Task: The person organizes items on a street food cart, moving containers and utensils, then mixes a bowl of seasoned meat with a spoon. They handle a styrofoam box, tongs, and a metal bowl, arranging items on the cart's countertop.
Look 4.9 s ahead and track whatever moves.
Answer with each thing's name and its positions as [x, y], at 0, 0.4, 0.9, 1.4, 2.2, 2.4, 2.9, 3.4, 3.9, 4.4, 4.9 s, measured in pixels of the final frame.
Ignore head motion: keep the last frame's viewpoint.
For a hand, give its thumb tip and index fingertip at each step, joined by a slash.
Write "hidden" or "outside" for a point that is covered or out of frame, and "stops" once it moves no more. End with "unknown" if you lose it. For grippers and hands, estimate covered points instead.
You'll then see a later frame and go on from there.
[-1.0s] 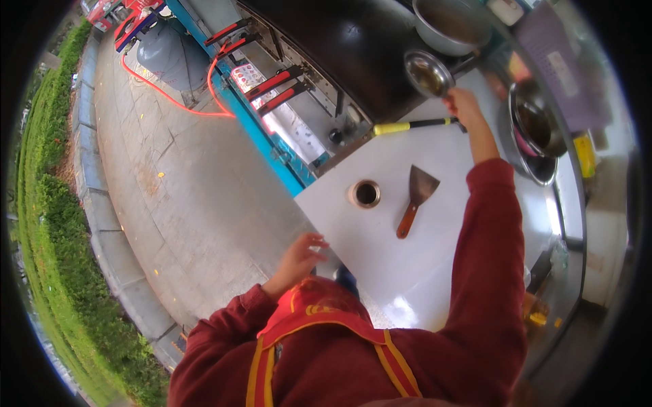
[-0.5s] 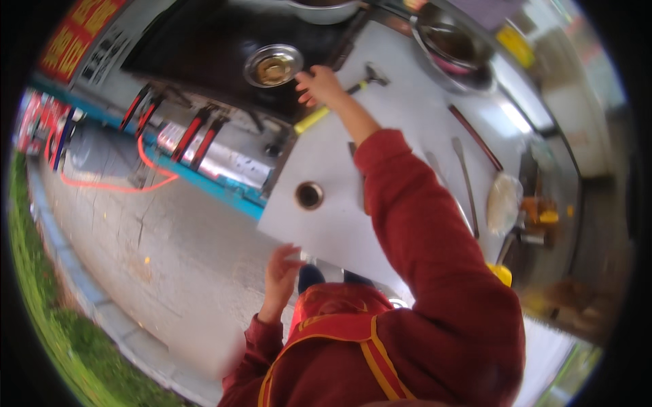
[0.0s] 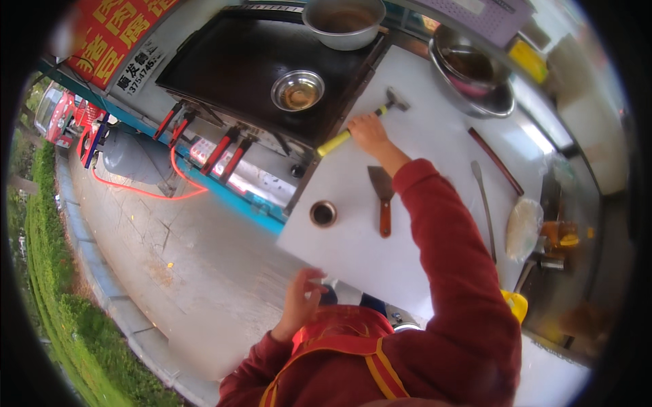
long scraper with yellow and black handle: [362, 124] [472, 184] [363, 325] [371, 307] hidden hidden hidden hidden hidden hidden hidden
metal tongs: [486, 211] [486, 211] [486, 211] [486, 211] [486, 211] [486, 211] [486, 211] [475, 208] [472, 166] [204, 157] [222, 159]
left hand: [315, 292]/[319, 273] [345, 289]/[357, 285] [351, 341]/[371, 338] [325, 333]/[325, 321] [288, 326]/[289, 319] [273, 332]/[274, 326] [257, 337]/[264, 330] [331, 317]/[339, 306] [255, 292]/[257, 279] [197, 254]/[198, 243] [232, 232]/[235, 225]
right hand: [353, 130]/[352, 128] [456, 184]/[460, 177] [370, 367]/[372, 348] [359, 330]/[359, 324] [395, 218]/[397, 204] [367, 272]/[378, 261] [361, 359]/[367, 349] [470, 238]/[490, 225] [497, 209]/[503, 177] [230, 148]/[228, 145] [202, 174]/[206, 168]

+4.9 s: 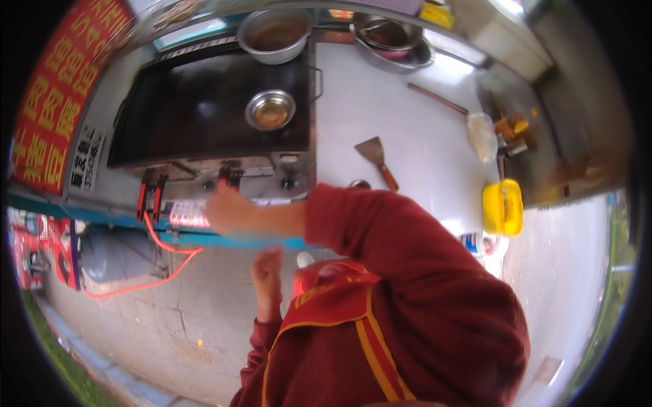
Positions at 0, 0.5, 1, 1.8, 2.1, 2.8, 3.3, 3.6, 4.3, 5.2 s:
metal tongs: [226, 202] [239, 197] stops
dark wooden rolling pin: [438, 99] [438, 99] [418, 103] [332, 105] stops
wide spatula with wooden handle: [378, 161] [378, 161] [378, 161] [378, 161] [378, 161] [378, 161] [375, 164] [369, 166] [377, 167] [346, 202]
white paper tissue: hidden hidden hidden hidden hidden [459, 28] [420, 117] [436, 95] [397, 91] [307, 81]
left hand: [280, 257]/[279, 249] [340, 246]/[324, 230] [348, 255]/[332, 245] [336, 242]/[322, 226] [317, 260]/[303, 249] [392, 256]/[387, 249] [388, 188]/[371, 174] [373, 192]/[360, 177] [377, 193]/[366, 179] [360, 221]/[346, 232]
right hand: [220, 223]/[219, 216] [427, 129]/[438, 114] [421, 111]/[419, 96] [324, 128]/[328, 117] [433, 19]/[438, 14] [465, 57]/[459, 53] [414, 113]/[426, 103] [433, 102]/[438, 94] [395, 98]/[390, 90] [318, 89]/[309, 80]

